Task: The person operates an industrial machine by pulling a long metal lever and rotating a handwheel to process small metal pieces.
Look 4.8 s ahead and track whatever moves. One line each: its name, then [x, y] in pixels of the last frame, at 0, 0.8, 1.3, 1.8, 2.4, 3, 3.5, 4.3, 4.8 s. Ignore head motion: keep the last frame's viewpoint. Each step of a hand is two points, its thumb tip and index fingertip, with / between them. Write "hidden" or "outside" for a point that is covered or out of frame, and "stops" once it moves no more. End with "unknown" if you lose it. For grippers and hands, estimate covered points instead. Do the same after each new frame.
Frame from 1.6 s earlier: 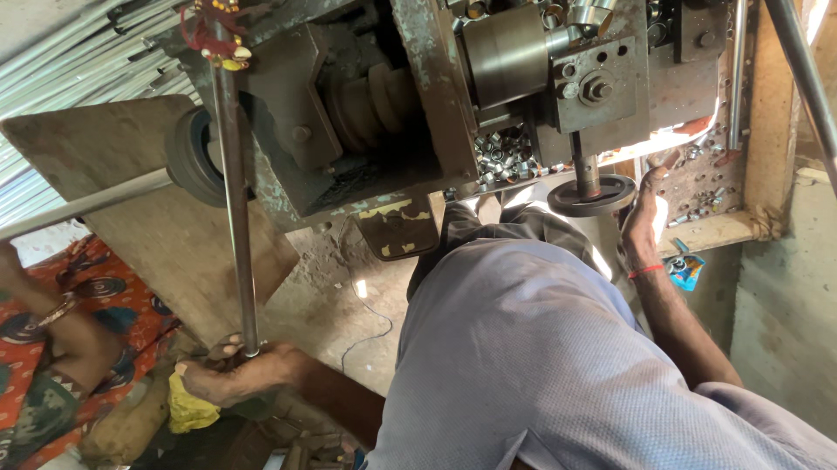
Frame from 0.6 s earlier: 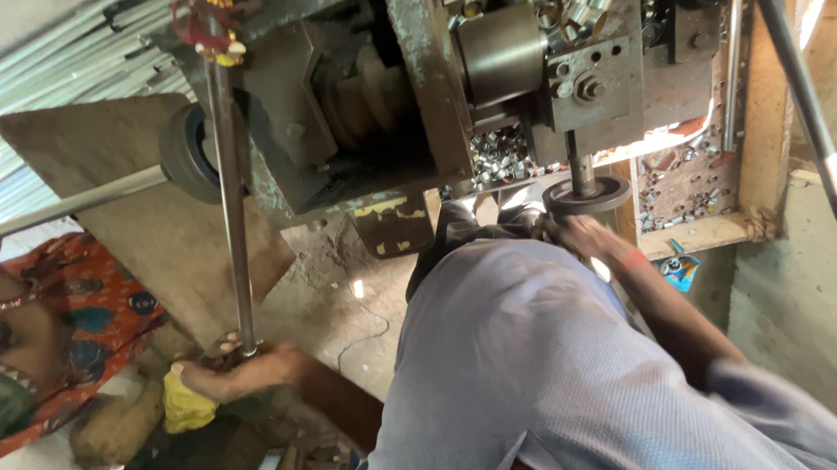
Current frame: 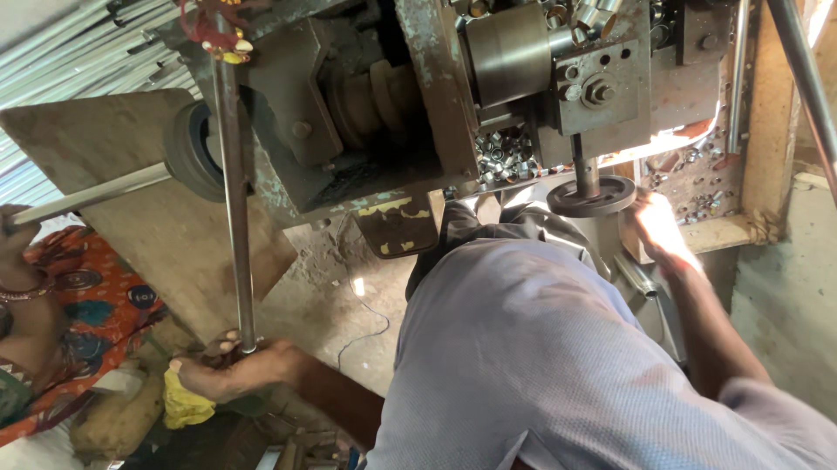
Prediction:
left hand: [178, 367]/[202, 357] [182, 370]/[196, 350] [180, 365]/[200, 349] [211, 365]/[200, 369] [187, 363]/[186, 342] [224, 342]/[188, 360] [183, 364]/[204, 350] [175, 365]/[199, 349] [176, 359]/[206, 350]
right hand: [595, 204]/[582, 208] [662, 168]/[673, 154] [561, 207]/[556, 205] [574, 196]/[564, 194] [573, 214]/[569, 208] [662, 165]/[641, 156] [548, 212]/[545, 214] [551, 225]/[548, 218] [579, 206]/[567, 215]

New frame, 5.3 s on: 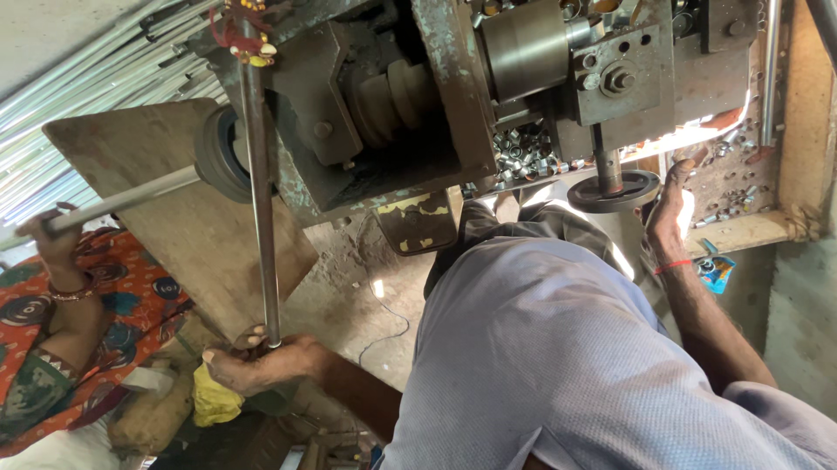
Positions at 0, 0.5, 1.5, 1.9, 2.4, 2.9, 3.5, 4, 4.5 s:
left hand: [205, 356]/[231, 344] [206, 353]/[227, 340] [202, 353]/[227, 346] [216, 355]/[213, 346] [206, 354]/[227, 342] [206, 353]/[229, 344] [209, 362]/[224, 346] stops
right hand: [688, 155]/[656, 152] [566, 211]/[570, 219] [619, 206]/[604, 197] [652, 176]/[621, 193] [696, 152]/[643, 179] [626, 186]/[617, 185] [570, 205]/[572, 208] [601, 197]/[589, 218] [691, 157]/[650, 163]

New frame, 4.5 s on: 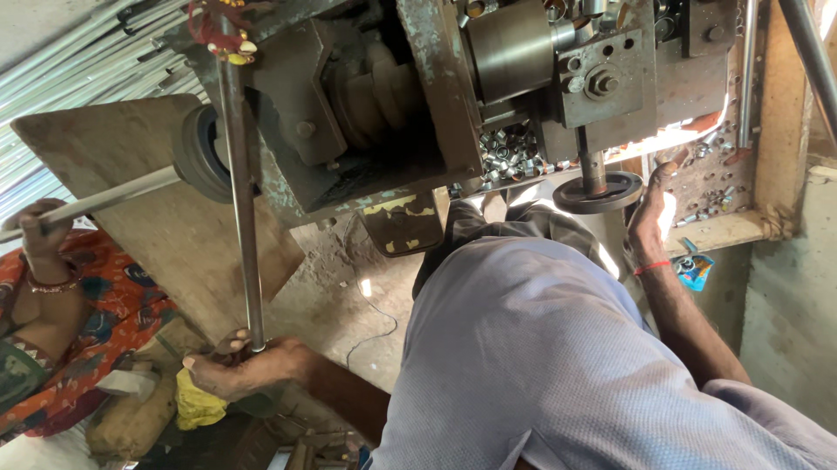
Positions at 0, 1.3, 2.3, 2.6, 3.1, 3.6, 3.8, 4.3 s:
right hand: [672, 158]/[633, 164] [563, 218]/[559, 217] [670, 155]/[647, 146] [620, 182]/[602, 197] [582, 220]/[570, 220] [565, 214]/[553, 221] [601, 200]/[594, 198] [675, 171]/[625, 166]

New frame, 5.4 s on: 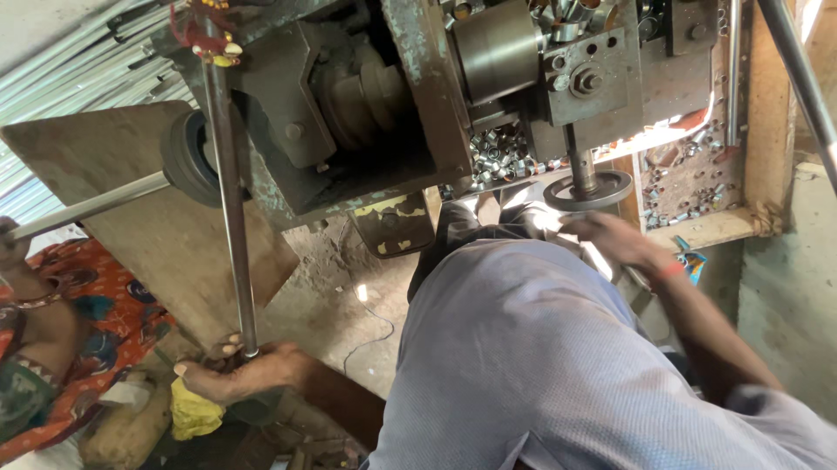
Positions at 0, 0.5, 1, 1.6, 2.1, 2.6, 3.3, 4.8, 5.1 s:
left hand: [186, 375]/[204, 352] [181, 369]/[206, 357] [180, 366]/[209, 353] [182, 372]/[202, 356] [193, 373]/[195, 351] [210, 364]/[185, 370] [187, 376]/[199, 361] [217, 361]/[197, 367] [185, 373]/[210, 360]
right hand: [565, 214]/[561, 219] [563, 215]/[550, 218] [614, 178]/[590, 204] [661, 170]/[641, 160] [604, 206]/[591, 211] [564, 200]/[559, 198] [648, 169]/[605, 183] [574, 187]/[568, 181] [592, 201]/[575, 208]

